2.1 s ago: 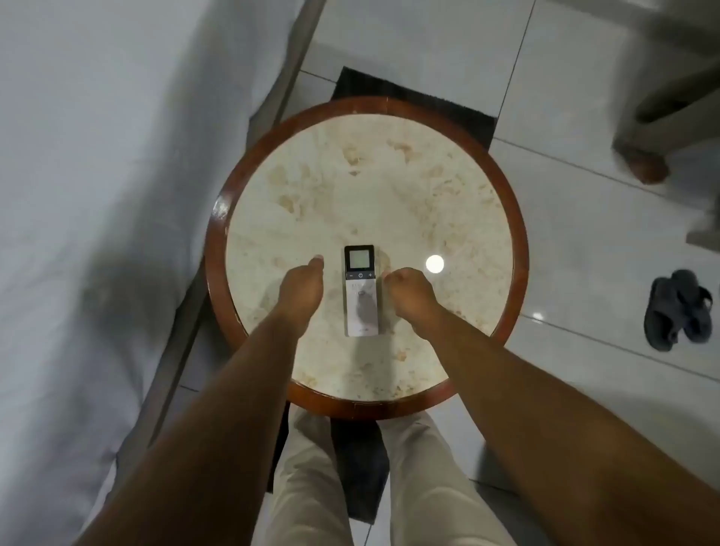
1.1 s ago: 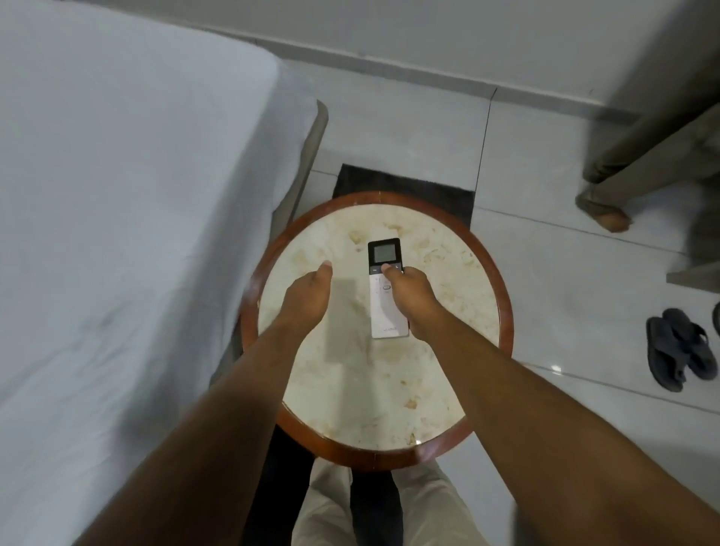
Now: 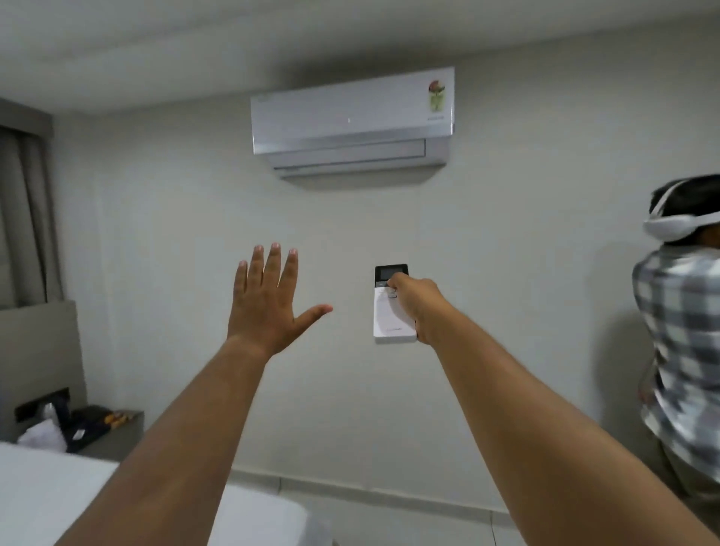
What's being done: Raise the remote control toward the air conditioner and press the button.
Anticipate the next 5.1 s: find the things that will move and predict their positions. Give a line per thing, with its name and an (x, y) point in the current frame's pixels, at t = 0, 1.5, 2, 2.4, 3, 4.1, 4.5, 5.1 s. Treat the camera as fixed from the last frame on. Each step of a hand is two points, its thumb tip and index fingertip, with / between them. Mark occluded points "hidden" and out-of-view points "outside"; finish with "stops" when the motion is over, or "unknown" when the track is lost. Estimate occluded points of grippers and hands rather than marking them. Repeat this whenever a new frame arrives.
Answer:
white air conditioner remote control: (393, 303) (389, 226) (386, 222) stops
left hand: (326, 300)/(285, 246) (317, 214)/(261, 155) (311, 209)/(252, 147) (308, 208)/(249, 147) (303, 211)/(245, 154) stops
right hand: (393, 283)/(390, 290) (387, 210)/(382, 219) (385, 204)/(381, 213) (381, 202)/(377, 212) (382, 205)/(379, 216) (385, 199)/(382, 210) stops

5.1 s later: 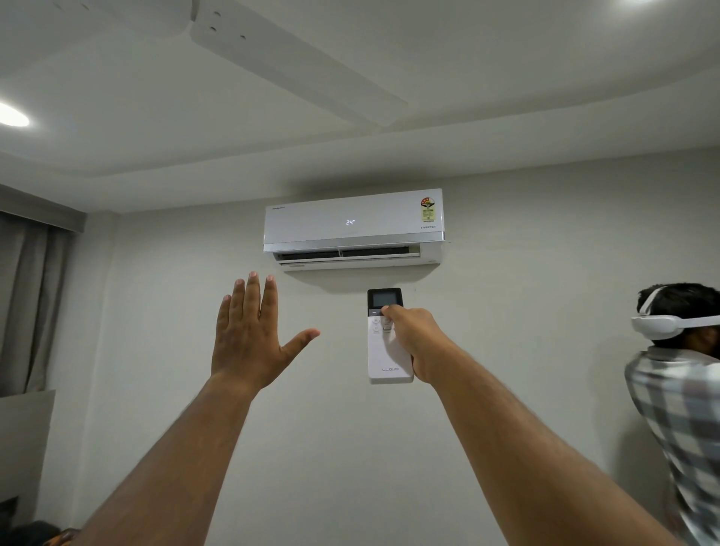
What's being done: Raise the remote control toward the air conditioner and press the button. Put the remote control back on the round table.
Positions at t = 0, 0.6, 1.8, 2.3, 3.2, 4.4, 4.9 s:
white air conditioner remote control: (388, 334) (382, 332) (378, 335) (378, 340) (374, 349) outside outside
left hand: (313, 329)/(264, 277) (307, 329)/(258, 278) (302, 330)/(254, 281) (302, 331)/(254, 282) (296, 330)/(259, 304) outside outside
right hand: (385, 314)/(384, 325) (381, 306)/(381, 320) (376, 309)/(377, 324) (377, 314)/(378, 329) (374, 323)/(372, 338) outside outside

